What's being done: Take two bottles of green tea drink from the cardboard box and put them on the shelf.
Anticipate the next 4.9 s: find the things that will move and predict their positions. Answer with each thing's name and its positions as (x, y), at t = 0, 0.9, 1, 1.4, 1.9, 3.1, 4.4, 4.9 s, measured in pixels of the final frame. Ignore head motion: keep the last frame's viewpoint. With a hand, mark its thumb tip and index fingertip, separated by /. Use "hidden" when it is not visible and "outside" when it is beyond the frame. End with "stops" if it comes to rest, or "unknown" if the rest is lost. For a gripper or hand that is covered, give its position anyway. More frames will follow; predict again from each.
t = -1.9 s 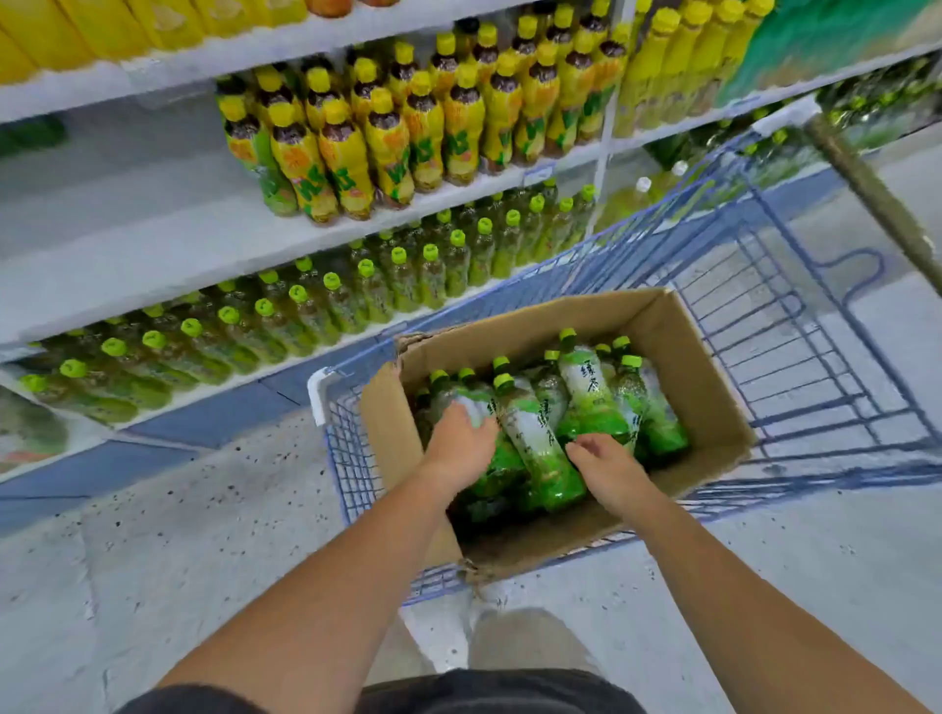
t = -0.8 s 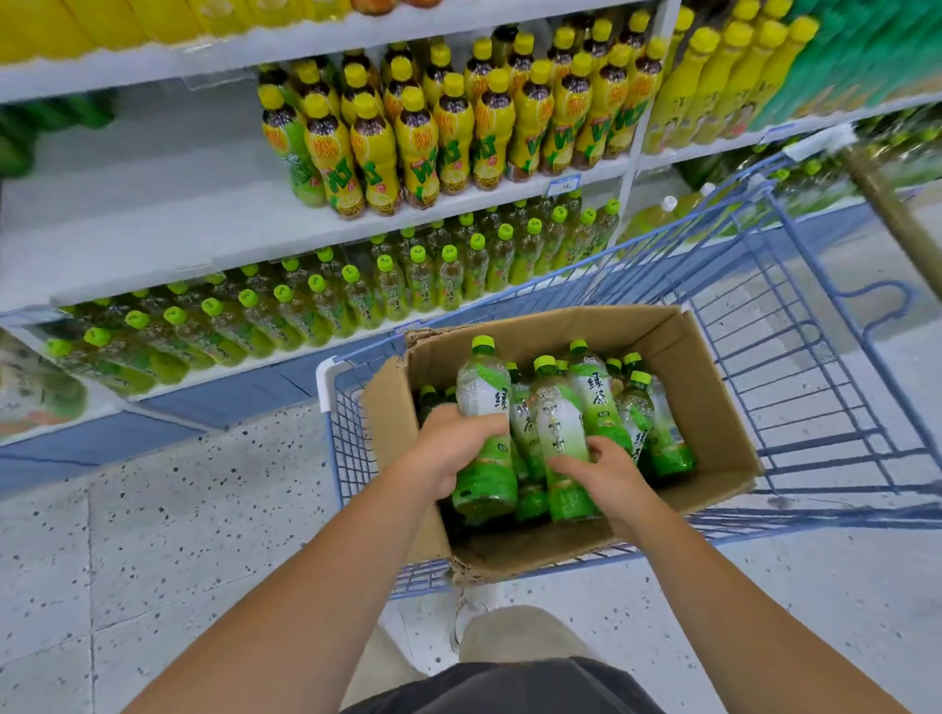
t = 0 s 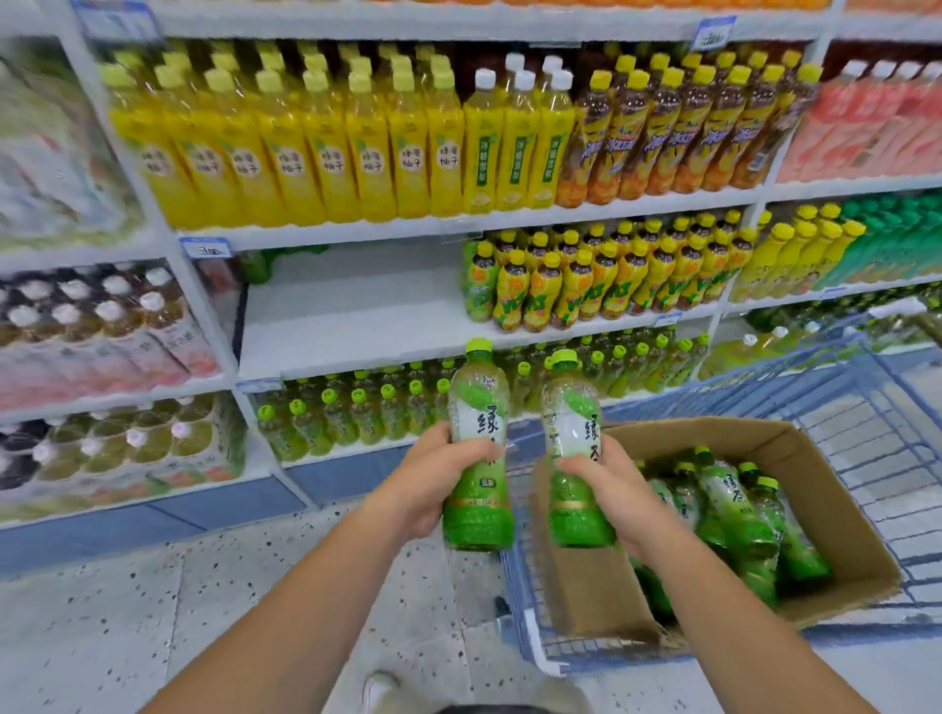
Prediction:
green tea bottle: (478, 446) (282, 327) (283, 325) (284, 321) (292, 316) (280, 255) (279, 241) (276, 243)
green tea bottle: (574, 449) (363, 318) (358, 315) (347, 316) (339, 311) (323, 255) (308, 241) (306, 243)
left hand: (494, 455)/(485, 439) (306, 328)/(293, 322) (304, 327)/(292, 319) (302, 324)/(293, 315) (311, 321)/(293, 298) (299, 278)/(278, 267) (295, 265)/(283, 268) (289, 273)/(283, 272)
right hand: (546, 460)/(556, 437) (354, 339)/(375, 314) (350, 334)/(368, 309) (341, 330)/(351, 312) (332, 326)/(343, 298) (325, 273)/(331, 258) (313, 264)/(316, 247) (318, 267)/(327, 263)

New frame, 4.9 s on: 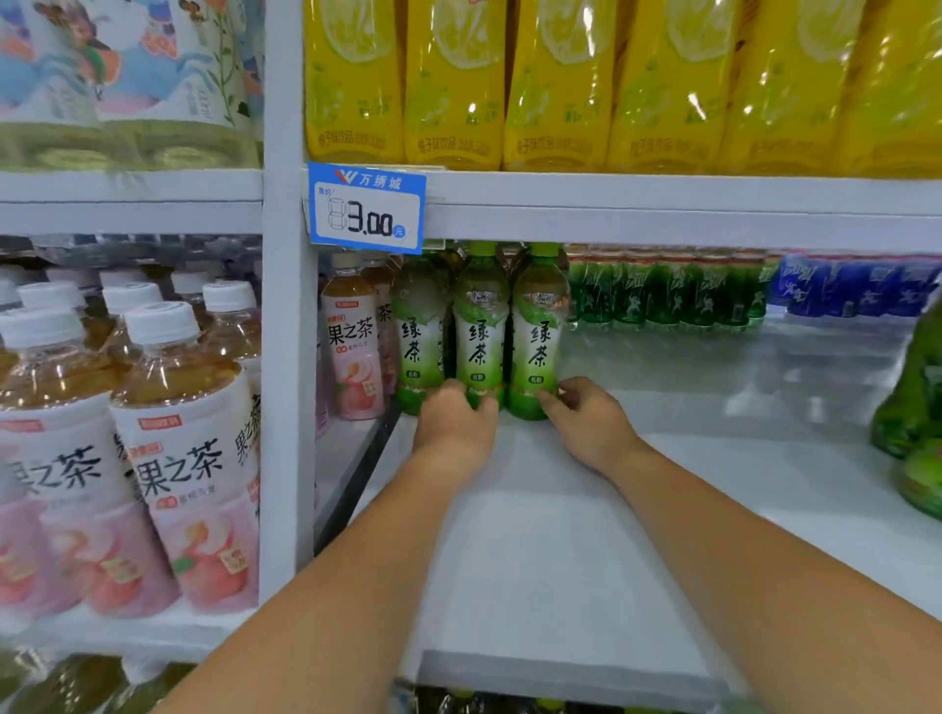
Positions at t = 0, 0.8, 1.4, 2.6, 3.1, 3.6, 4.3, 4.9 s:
green tea bottle: (480, 327) (495, 343) stops
green tea bottle: (537, 333) (557, 344) stops
left hand: (485, 390)/(469, 393) (583, 508)/(543, 496) unknown
right hand: (540, 392)/(551, 393) (678, 532)/(671, 516) unknown

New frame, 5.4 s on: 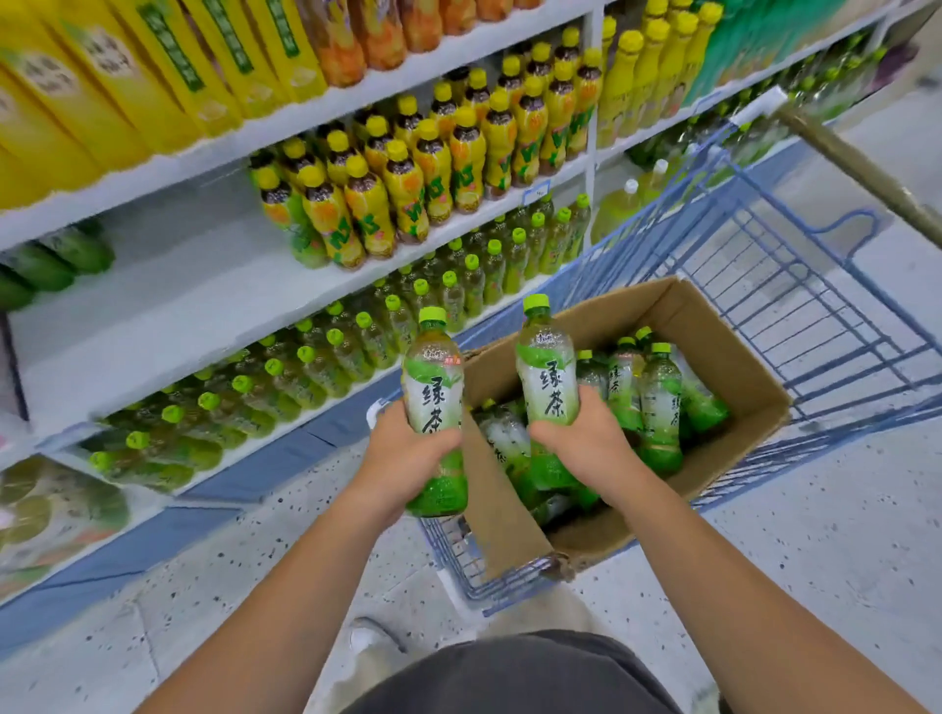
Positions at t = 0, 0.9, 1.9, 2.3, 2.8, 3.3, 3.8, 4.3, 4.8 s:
green tea bottle: (434, 412) outside (91, 319) (98, 322) (89, 271) (88, 235) (82, 229) (81, 231) (92, 240)
green tea bottle: (549, 392) (109, 374) (149, 296) (149, 309) (131, 261) (129, 225) (124, 213) (123, 212) (130, 225)
left hand: (462, 439)/(453, 418) (51, 435)/(13, 421) (133, 315)/(107, 305) (151, 329)/(121, 313) (143, 286)/(115, 278) (133, 248)/(105, 246) (125, 240)/(103, 246) (124, 238)/(106, 247) (123, 257)/(99, 247)
right hand: (529, 427)/(549, 401) (137, 401)/(161, 365) (165, 305)/(166, 279) (171, 323)/(171, 287) (167, 281)/(160, 259) (160, 244)/(160, 227) (156, 230)/(153, 214) (154, 228)/(163, 214) (165, 227)/(182, 212)

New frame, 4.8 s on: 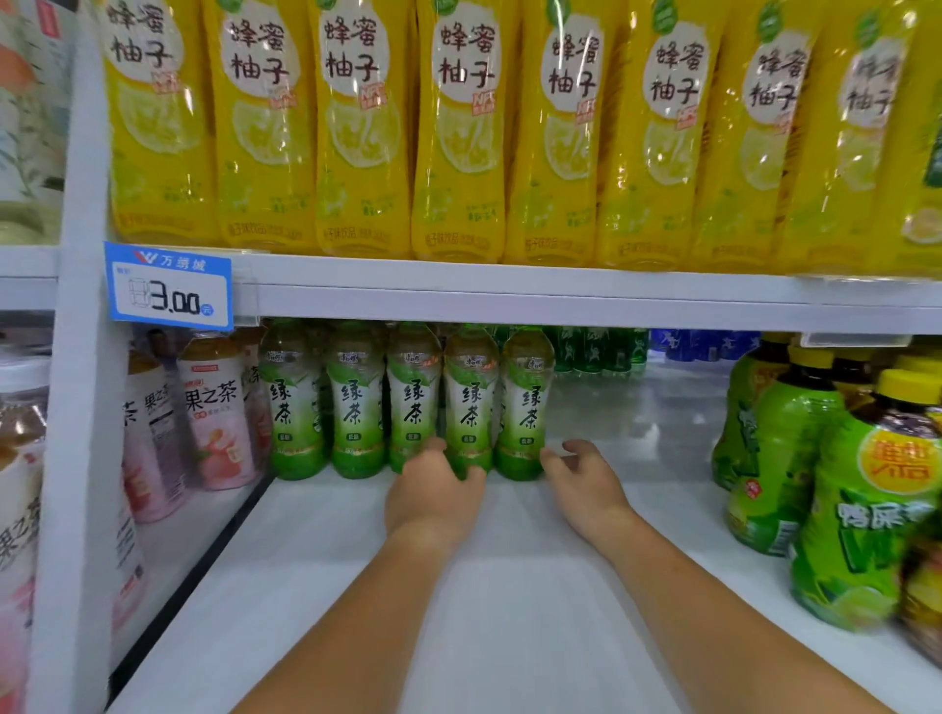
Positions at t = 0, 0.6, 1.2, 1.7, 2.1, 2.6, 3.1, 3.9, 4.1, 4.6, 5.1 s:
left hand: (471, 461)/(445, 440) (448, 540)/(444, 531) outside unknown
right hand: (545, 446)/(562, 442) (597, 545)/(601, 531) outside unknown

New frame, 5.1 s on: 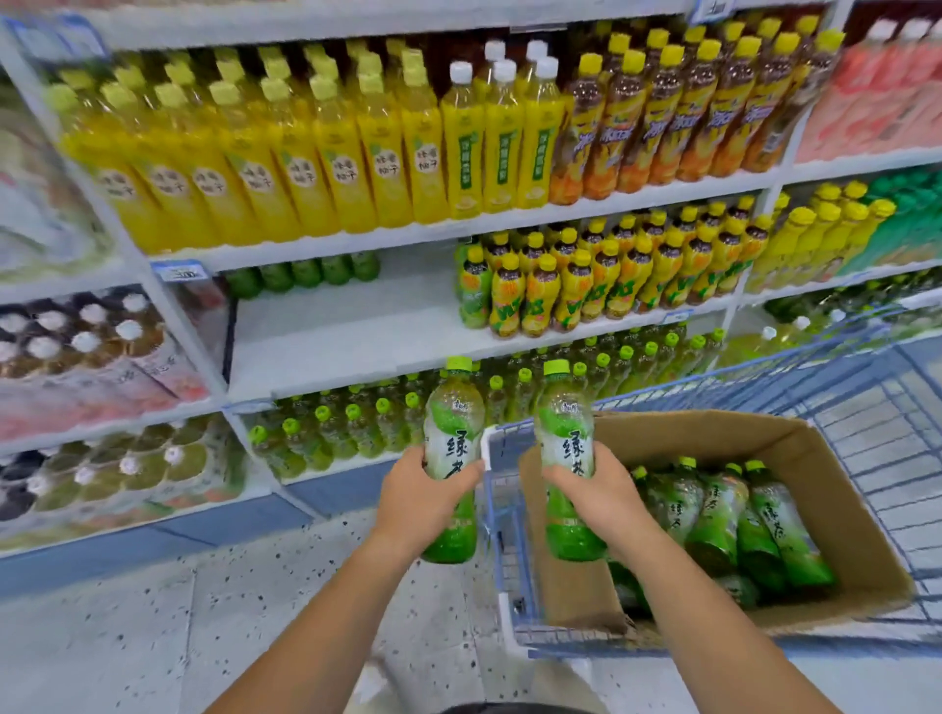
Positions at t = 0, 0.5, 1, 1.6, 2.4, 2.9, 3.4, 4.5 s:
green tea bottle: (452, 459) (310, 404) (355, 347) (374, 293) (391, 257) (397, 246) (395, 241) (407, 259)
green tea bottle: (567, 459) (419, 394) (414, 333) (427, 292) (426, 255) (428, 243) (424, 242) (423, 255)
left hand: (474, 459)/(454, 454) (334, 407)/(319, 397) (373, 354)/(361, 347) (389, 317)/(376, 299) (398, 286)/(384, 277) (400, 270)/(389, 265) (400, 262)/(387, 262) (385, 289)/(375, 281)
right hand: (537, 464)/(550, 449) (401, 408)/(417, 393) (398, 344)/(412, 328) (406, 315)/(424, 294) (415, 284)/(427, 271) (420, 268)/(429, 258) (417, 263)/(426, 250) (414, 292)/(423, 283)

